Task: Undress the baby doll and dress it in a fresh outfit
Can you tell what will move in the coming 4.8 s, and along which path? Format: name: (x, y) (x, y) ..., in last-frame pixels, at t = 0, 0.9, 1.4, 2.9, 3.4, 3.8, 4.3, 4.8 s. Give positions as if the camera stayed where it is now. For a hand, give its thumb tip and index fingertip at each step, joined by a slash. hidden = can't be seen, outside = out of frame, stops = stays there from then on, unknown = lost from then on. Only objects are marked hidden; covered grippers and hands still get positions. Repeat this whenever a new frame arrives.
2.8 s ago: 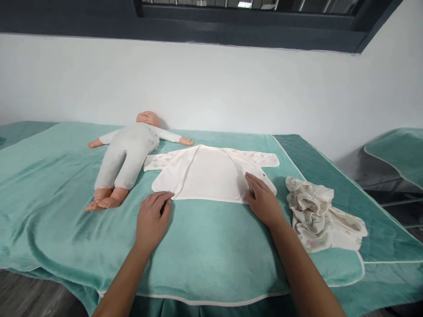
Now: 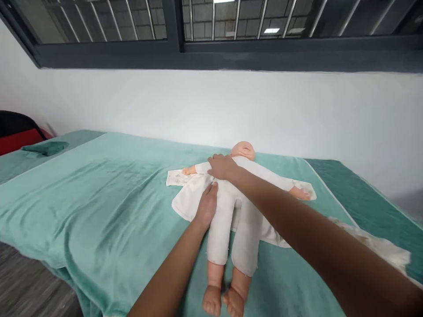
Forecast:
baby doll: (237, 188) (249, 194) (249, 195) (247, 199) (247, 200) (247, 195) (246, 189) (241, 186)
white printed baby shirt: (195, 195) (208, 199) (209, 199) (211, 199) (211, 199) (211, 199) (208, 197) (209, 194)
left hand: (218, 180)/(227, 187) (192, 174)/(192, 175) (190, 174)/(188, 173) unknown
right hand: (208, 169)/(209, 164) (205, 170)/(217, 172) (205, 172)/(217, 173) (231, 174)/(226, 179) (231, 175)/(226, 179) (248, 168)/(242, 166) (269, 171)/(271, 176) (259, 170)/(265, 164)

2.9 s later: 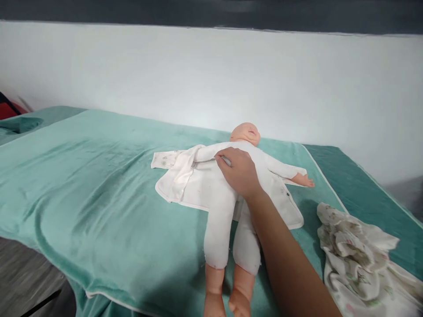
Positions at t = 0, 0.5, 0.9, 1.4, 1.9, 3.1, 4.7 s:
baby doll: (237, 183) (237, 185) (237, 179) (238, 174) (233, 170) (224, 175) (214, 172)
white printed baby shirt: (197, 183) (197, 183) (197, 183) (197, 181) (197, 178) (218, 179) (255, 181)
right hand: (221, 156)/(216, 161) (221, 156)/(215, 162) (241, 149)/(235, 148) (264, 154)/(266, 159) (253, 152)/(261, 147) (241, 159)/(242, 152) (302, 154)/(308, 163)

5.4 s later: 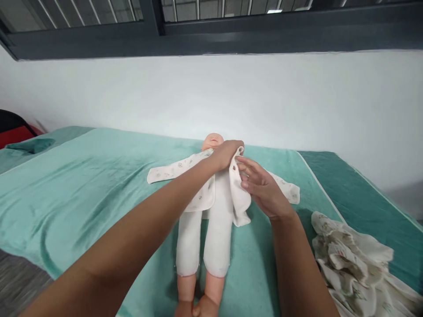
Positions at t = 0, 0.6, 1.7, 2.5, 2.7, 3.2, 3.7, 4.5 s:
white printed baby shirt: (231, 183) (214, 183) (213, 180) (210, 182) (210, 182) (207, 181) (211, 183) (207, 181)
left hand: (238, 158)/(240, 157) (211, 150)/(213, 150) (185, 209)/(189, 196) (174, 209)/(176, 195) (179, 208)/(184, 200) (172, 213)/(177, 211) (173, 213)/(177, 213) (175, 210)/(180, 213)
right hand: (240, 179)/(237, 158) (223, 210)/(218, 187) (240, 211)/(243, 210) (246, 219)/(250, 201) (236, 214)/(232, 191) (216, 212)/(209, 198) (217, 155)/(220, 158) (205, 178)/(211, 158)

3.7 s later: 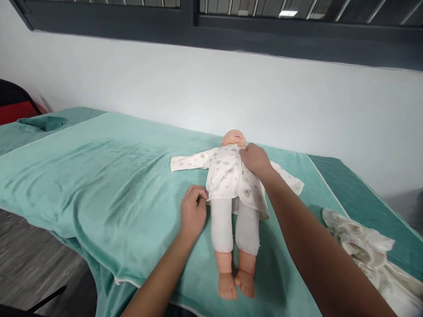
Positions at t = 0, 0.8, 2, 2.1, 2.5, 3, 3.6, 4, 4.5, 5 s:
left hand: (201, 200)/(206, 199) (203, 197)/(208, 200) (173, 165)/(176, 156) (171, 164)/(174, 156) (171, 167)/(176, 157) (198, 186)/(201, 182) (202, 199)/(204, 193) (201, 201)/(203, 193) (200, 200)/(200, 198) (217, 193)/(224, 186)
right hand: (242, 151)/(244, 153) (234, 170)/(238, 152) (292, 185)/(297, 183) (295, 184)/(297, 180) (293, 179)/(299, 173) (266, 188)/(265, 187) (258, 212)/(259, 198) (266, 213)/(266, 200) (269, 213)/(268, 196) (254, 196)/(247, 181)

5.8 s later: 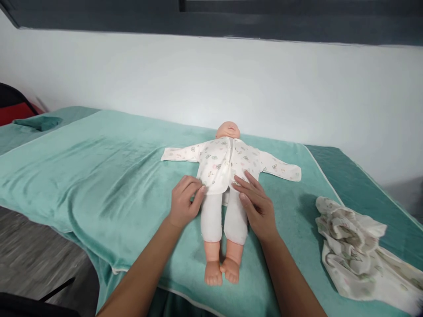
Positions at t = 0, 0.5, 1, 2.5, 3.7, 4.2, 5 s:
baby doll: (227, 178) (227, 178) (229, 172) stops
left hand: (203, 188)/(205, 192) (206, 165)/(204, 163) (213, 158)/(210, 153) (198, 160)/(191, 150) (187, 156)/(183, 151) (202, 159)/(202, 155) (205, 165)/(203, 160)
right hand: (241, 195)/(231, 187) (254, 169)/(254, 172) (252, 164)/(254, 167) (275, 162)/(267, 157) (292, 177)/(288, 169) (287, 181)/(285, 174) (284, 182)/(286, 174)

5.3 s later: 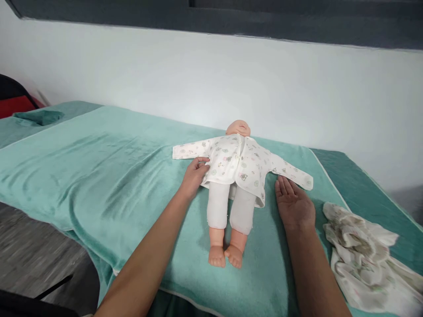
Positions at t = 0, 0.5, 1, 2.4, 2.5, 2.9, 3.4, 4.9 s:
white printed baby pants: (368, 259) (368, 259) (368, 259) (369, 266) (379, 273) (314, 211) hidden (267, 260)
left hand: (210, 167)/(210, 161) (210, 167)/(210, 162) (210, 167)/(210, 162) (205, 169)/(206, 170) (207, 171)/(208, 171) (260, 186)/(255, 157) (236, 94)/(212, 109) (279, 145)/(277, 157)
right hand: (291, 186)/(292, 178) (287, 183)/(292, 179) (236, 189)/(232, 176) (353, 242)/(345, 232) (344, 230)/(335, 222) (338, 139)/(314, 156) unknown

